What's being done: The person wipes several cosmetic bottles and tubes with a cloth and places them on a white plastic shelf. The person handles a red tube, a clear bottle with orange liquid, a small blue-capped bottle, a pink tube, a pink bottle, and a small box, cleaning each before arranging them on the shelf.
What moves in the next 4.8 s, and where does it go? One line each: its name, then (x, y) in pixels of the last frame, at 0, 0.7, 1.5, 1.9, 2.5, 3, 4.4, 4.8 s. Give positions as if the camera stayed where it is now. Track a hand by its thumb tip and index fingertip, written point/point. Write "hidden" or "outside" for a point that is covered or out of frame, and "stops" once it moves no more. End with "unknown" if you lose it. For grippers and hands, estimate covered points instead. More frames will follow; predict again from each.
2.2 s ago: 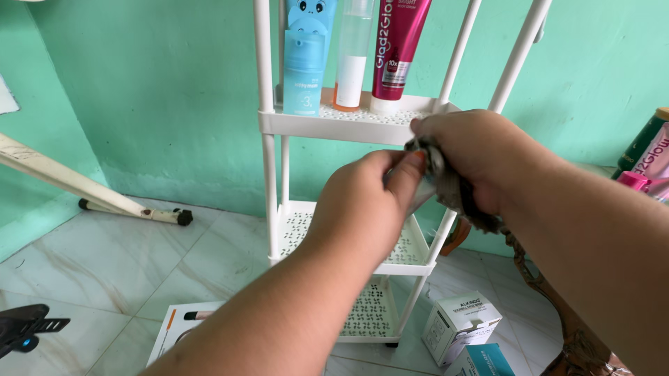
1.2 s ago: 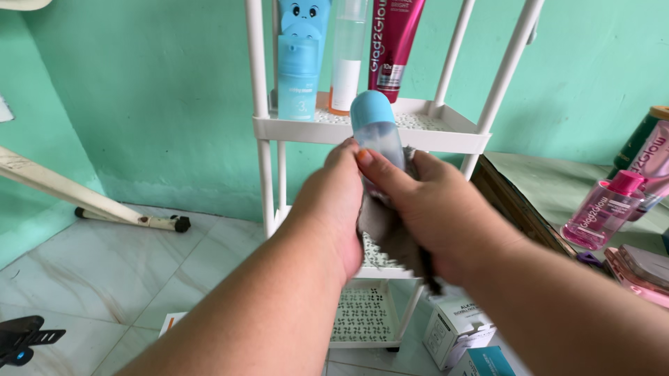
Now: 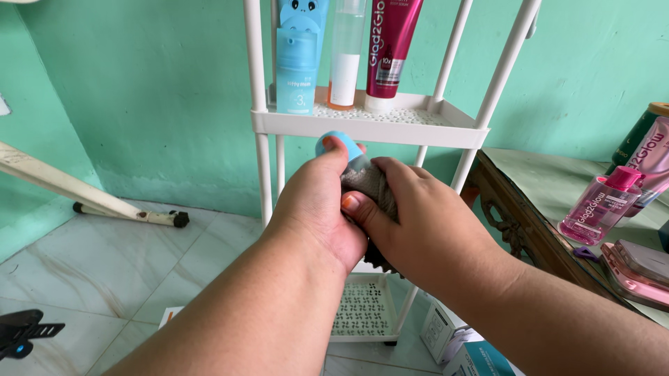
small clear bottle with blue cap: (353, 163) (383, 160) (394, 166) (402, 157) (381, 166) (372, 188) (356, 152) (374, 167)
gray-brown cloth: (371, 193) (401, 198) (421, 222) (423, 211) (406, 206) (419, 201) (364, 191) (391, 164)
left hand: (338, 133)/(355, 142) (381, 143)/(384, 147) (385, 143)/(395, 154) (395, 132)/(400, 142) (367, 135)/(371, 142) (351, 151)/(365, 166) (329, 130)/(366, 145) (353, 133)/(375, 136)
right hand: (353, 199)/(376, 176) (380, 215)/(400, 202) (396, 184)/(386, 201) (378, 196)/(383, 206) (376, 211)/(374, 194) (394, 160)/(396, 177) (377, 175)/(372, 168) (399, 144)/(394, 110)

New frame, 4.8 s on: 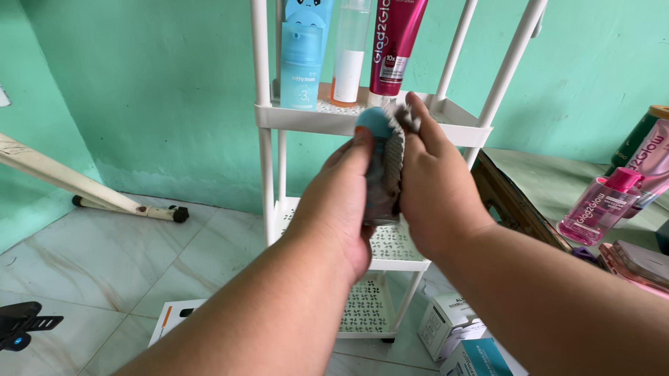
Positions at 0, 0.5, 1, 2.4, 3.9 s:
small clear bottle with blue cap: (377, 162) (362, 182) (360, 186) (361, 186) (352, 65)
gray-brown cloth: (394, 159) (371, 179) (381, 203) (395, 271) (392, 99)
left hand: (358, 127)/(378, 131) (344, 160)/(364, 160) (332, 153)/(362, 162) (356, 156)/(368, 162) (332, 154)/(338, 169)
right hand: (403, 139)/(398, 106) (371, 144)/(371, 125) (376, 170)/(373, 154) (367, 234)/(367, 250) (363, 96)/(362, 74)

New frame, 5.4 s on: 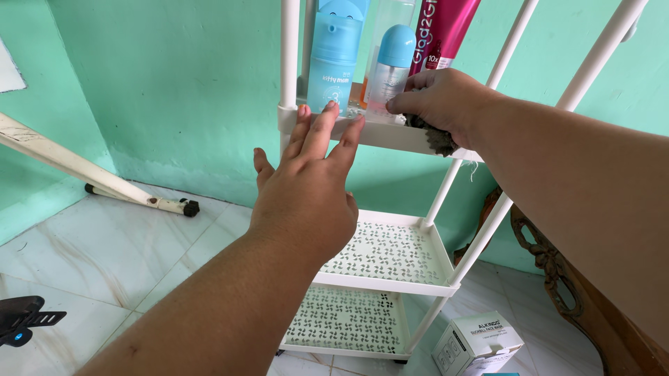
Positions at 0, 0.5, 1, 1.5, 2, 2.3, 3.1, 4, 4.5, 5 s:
gray-brown cloth: (437, 136) (437, 114) outside outside outside outside (416, 254) (411, 274) (363, 303) (353, 296)
pink Glad2Glow tube: outside outside outside outside outside outside (423, 276) (401, 280) (373, 222) (367, 222)
left hand: (337, 198)/(359, 119) (343, 196)/(355, 114) (511, 251)/(541, 187) (527, 297)/(544, 258) (516, 302)/(533, 264) (553, 308)/(554, 266) (398, 218)/(455, 248) (376, 238)/(430, 269) (361, 246)/(395, 251) (332, 239)/(388, 254)
right hand: (386, 108)/(390, 101) (433, 59)/(440, 39) outside outside outside outside (431, 212)/(419, 199) (422, 224)/(422, 180) (379, 286)/(381, 234) (365, 272)/(365, 214)

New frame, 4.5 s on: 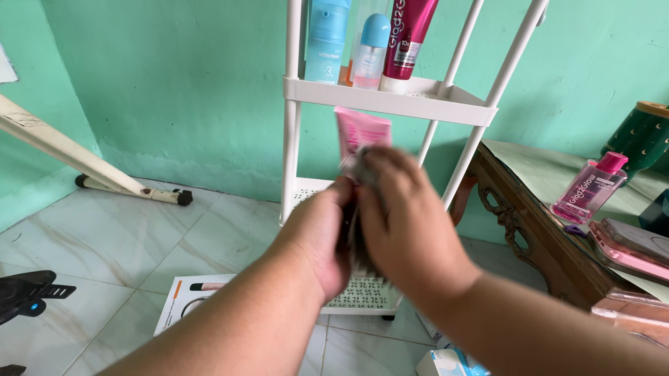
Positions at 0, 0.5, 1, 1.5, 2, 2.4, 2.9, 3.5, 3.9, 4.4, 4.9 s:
gray-brown cloth: (359, 209) (351, 208) (353, 200) (347, 207) (367, 208) (385, 203) (416, 211) (417, 220) (412, 213) (427, 206) (430, 148)
pink Glad2Glow tube: (362, 162) (358, 161) (353, 164) (354, 147) (368, 153) (387, 159) (421, 171) (432, 186) (426, 163) (418, 174) (417, 193)
left hand: (354, 177)/(379, 182) (336, 167)/(373, 182) (322, 162)/(369, 167) (314, 143)/(377, 144) (327, 143)/(396, 142) (348, 142)/(410, 155) (377, 152)/(425, 173) (397, 149)/(437, 178) (380, 146)/(438, 166) (400, 157)/(438, 176) (402, 153)/(439, 180)
right hand: (369, 194)/(369, 163) (359, 189)/(357, 151) (364, 173)/(359, 140) (364, 193)/(352, 152) (384, 193)/(376, 153) (403, 192)/(402, 151) (430, 181)/(426, 148) (427, 185)/(418, 150) (428, 205)/(428, 164) (439, 194)/(449, 146) (437, 168)/(449, 125)

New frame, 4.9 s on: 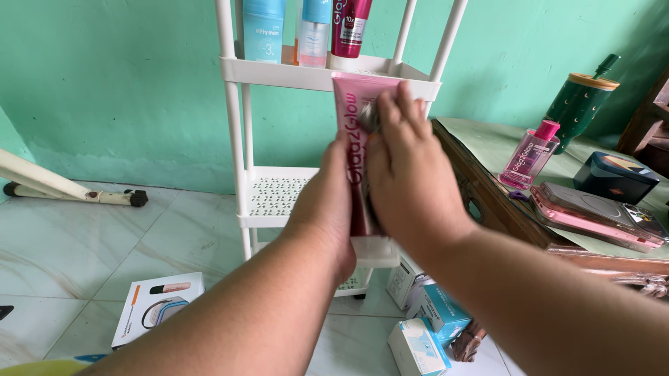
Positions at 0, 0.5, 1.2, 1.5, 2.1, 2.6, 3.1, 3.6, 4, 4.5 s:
gray-brown cloth: (369, 120) (358, 145) (379, 211) (391, 165) (356, 189) (345, 201) (332, 159) (357, 198) (401, 189) (407, 184)
pink Glad2Glow tube: (361, 167) (369, 182) (371, 175) (385, 191) (351, 189) (341, 175) (339, 185) (345, 189) (375, 197) (381, 205)
left hand: (340, 126)/(382, 152) (338, 135)/(390, 165) (355, 147)/(387, 180) (362, 128)/(411, 162) (330, 128)/(376, 151) (320, 129)/(369, 154) (311, 125)/(372, 137) (325, 132)/(381, 145) (371, 138)/(394, 164) (360, 160)/(376, 168)
right hand: (377, 139)/(386, 95) (368, 132)/(372, 94) (378, 129)/(383, 128) (395, 116)/(382, 114) (355, 153)/(359, 121) (346, 154)/(350, 129) (353, 159)/(340, 132) (361, 157)/(354, 128) (391, 130)/(387, 110) (406, 130)/(404, 109)

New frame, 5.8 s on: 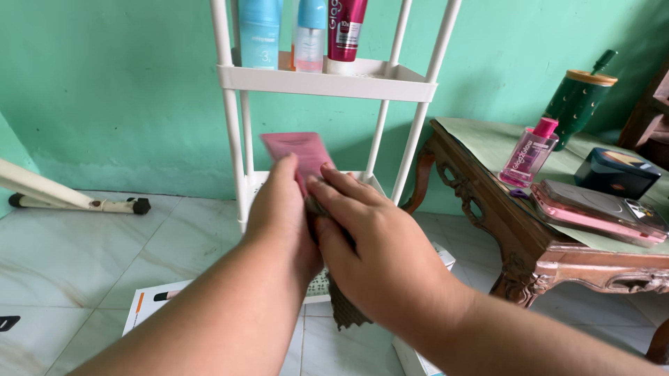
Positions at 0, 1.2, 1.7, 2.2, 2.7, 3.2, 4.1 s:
gray-brown cloth: (343, 298) (404, 235) (405, 223) (342, 216) (375, 262) (385, 245) (442, 221)
pink Glad2Glow tube: (304, 178) (366, 191) (384, 218) (325, 176) (332, 177) (336, 171) (406, 206)
left hand: (292, 147)/(331, 156) (354, 155)/(372, 171) (370, 165)/(394, 175) (330, 176)/(341, 176) (311, 167)/(319, 161) (315, 163)/(325, 158) (365, 147)/(420, 185)
right hand: (331, 222)/(321, 179) (352, 168)/(348, 182) (379, 157)/(368, 150) (353, 222)/(343, 199) (362, 191)/(382, 179) (357, 199)/(379, 156) (404, 138)/(387, 126)

